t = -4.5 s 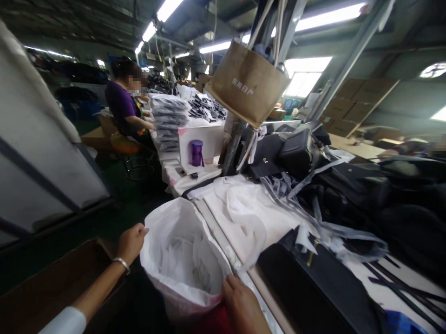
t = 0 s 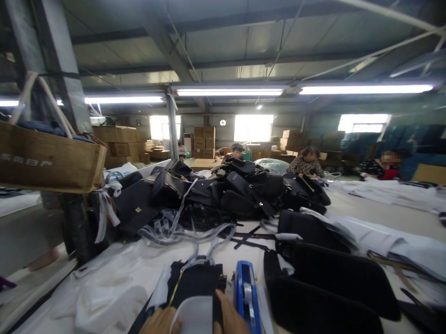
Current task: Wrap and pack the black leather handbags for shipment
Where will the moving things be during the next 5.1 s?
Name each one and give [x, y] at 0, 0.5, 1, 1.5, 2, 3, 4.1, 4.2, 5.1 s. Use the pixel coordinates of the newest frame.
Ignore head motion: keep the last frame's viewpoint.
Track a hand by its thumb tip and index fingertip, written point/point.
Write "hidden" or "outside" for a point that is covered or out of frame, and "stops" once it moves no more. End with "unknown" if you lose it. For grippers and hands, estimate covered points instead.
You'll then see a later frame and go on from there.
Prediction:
small white foam wrapping sheet: [194, 316] [189, 277] [213, 276] [203, 293] [210, 274] [223, 274] stops
black handbag strap with metal buckle: hidden [224, 270] [219, 272] [212, 284] [219, 273] [226, 275] stops
right hand: [222, 323]/[215, 288] [225, 287]/[226, 268] [222, 286]/[226, 271] [218, 295]/[216, 291] [224, 285]/[225, 278] [232, 279]/[233, 246] [237, 273]/[235, 255] unknown

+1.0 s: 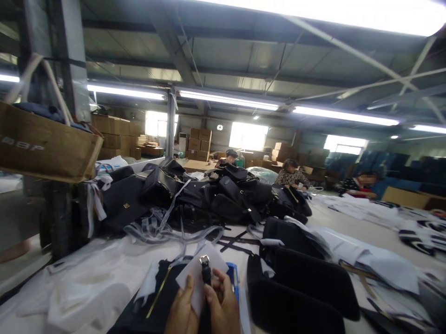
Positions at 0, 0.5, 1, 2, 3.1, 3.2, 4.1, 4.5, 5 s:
small white foam wrapping sheet: [201, 276] [192, 289] [199, 273] [211, 273] [210, 273] [210, 273] [210, 271] [206, 270] [207, 278]
black handbag strap with metal buckle: [206, 272] [200, 282] [207, 273] [214, 274] stops
left hand: [197, 277]/[206, 275] [191, 263]/[206, 273] [202, 273]/[207, 268] [217, 280]/[220, 274] [215, 276]/[215, 266] [215, 276]/[213, 266] [214, 276]/[215, 267] stops
right hand: [209, 285]/[213, 271] [204, 293]/[203, 289] [211, 284]/[211, 278] [220, 278]/[223, 247] [225, 272]/[223, 256] unknown

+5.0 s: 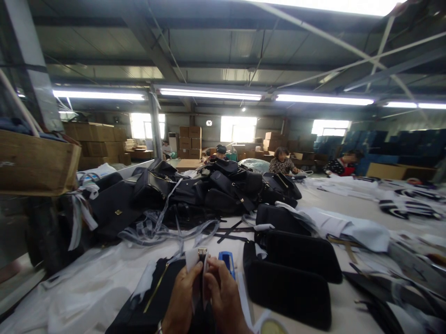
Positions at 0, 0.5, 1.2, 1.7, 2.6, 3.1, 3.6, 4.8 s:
small white foam wrapping sheet: [198, 266] [200, 268] [201, 269] [205, 271] [214, 277] [226, 268] [233, 269] [205, 281]
blue tape dispenser: [228, 269] [228, 269] [228, 269] [228, 269] [228, 269] [228, 269] [228, 269] [230, 296]
left hand: [202, 262]/[208, 256] [207, 261]/[215, 260] [201, 258]/[208, 252] [209, 260]/[219, 264] [222, 261]/[227, 265] [230, 272]/[231, 263] [224, 289]/[234, 271] [210, 264]/[212, 266]
right hand: [211, 275]/[206, 262] [212, 277]/[212, 263] [209, 268]/[206, 264] [218, 258]/[217, 247] [223, 254]/[220, 256] [230, 259]/[226, 255] [235, 261]/[234, 260] [217, 328]/[243, 309]

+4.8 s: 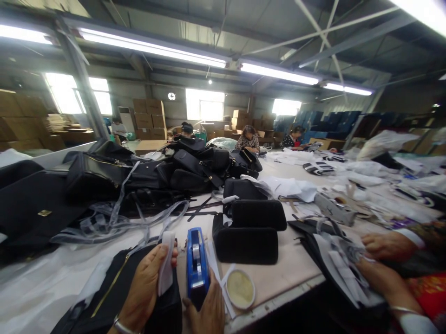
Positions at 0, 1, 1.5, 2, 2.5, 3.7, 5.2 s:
small white foam wrapping sheet: [167, 263] [164, 267] [164, 267] [162, 268] [160, 267] [176, 256] hidden
blue tape dispenser: [197, 266] [195, 265] [179, 284] stops
piece of clear tape: hidden hidden hidden hidden [197, 278] [180, 250] hidden
left hand: [170, 246]/[175, 247] [168, 249]/[172, 253] [169, 248]/[174, 253] [166, 250]/[172, 254] [164, 249]/[171, 250] [183, 253]/[187, 263] unknown
right hand: [187, 295]/[211, 272] [196, 290]/[211, 271] [210, 282]/[211, 269] [201, 261]/[202, 269] [200, 272]/[204, 281] [187, 252]/[180, 257] [337, 240]/[364, 262]

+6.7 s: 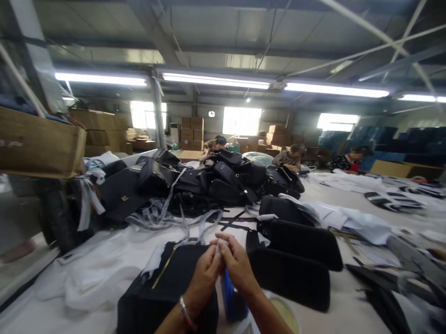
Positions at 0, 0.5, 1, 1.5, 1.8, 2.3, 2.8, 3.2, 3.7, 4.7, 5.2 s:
small white foam wrapping sheet: [220, 249] [223, 251] [217, 265] [214, 264] [212, 264] [216, 262] [223, 260] [218, 262] [218, 263] [216, 269] [220, 261]
piece of clear tape: hidden hidden hidden hidden hidden hidden hidden hidden [239, 291] [244, 322] [221, 265]
left hand: [225, 251]/[230, 254] [223, 255]/[230, 259] [217, 258]/[227, 264] [215, 260]/[223, 258] [218, 261]/[223, 261] [220, 261]/[222, 268] [227, 265]/[225, 277] [222, 262]/[223, 273] [221, 260]/[222, 272] [222, 262]/[223, 272] [223, 262]/[221, 278]
right hand: [221, 243]/[217, 236] [219, 241]/[220, 240] [228, 263]/[224, 253] [217, 264]/[219, 253] unknown

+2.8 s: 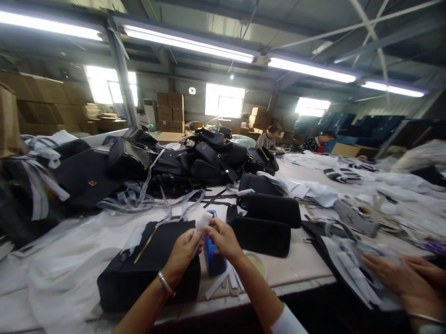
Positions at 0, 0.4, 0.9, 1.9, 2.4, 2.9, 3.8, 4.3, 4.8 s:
small white foam wrapping sheet: [201, 228] [197, 231] [197, 232] [195, 236] [198, 229] [197, 232] [205, 226] [197, 234] [199, 233]
piece of clear tape: hidden hidden [216, 252] [221, 273] [200, 233] hidden hidden hidden hidden
left hand: [205, 232]/[204, 242] [200, 230]/[202, 239] [199, 229]/[201, 239] [200, 230]/[202, 238] [201, 230]/[200, 243] [201, 230]/[202, 240] [203, 227]/[207, 241] [199, 224]/[203, 237] unknown
right hand: [209, 226]/[207, 228] [220, 242]/[221, 253] [221, 249]/[222, 258] [223, 275]/[223, 280] [205, 236]/[199, 239] [205, 234]/[200, 217] [206, 237]/[205, 211] [205, 233]/[202, 206] [205, 231]/[201, 220]

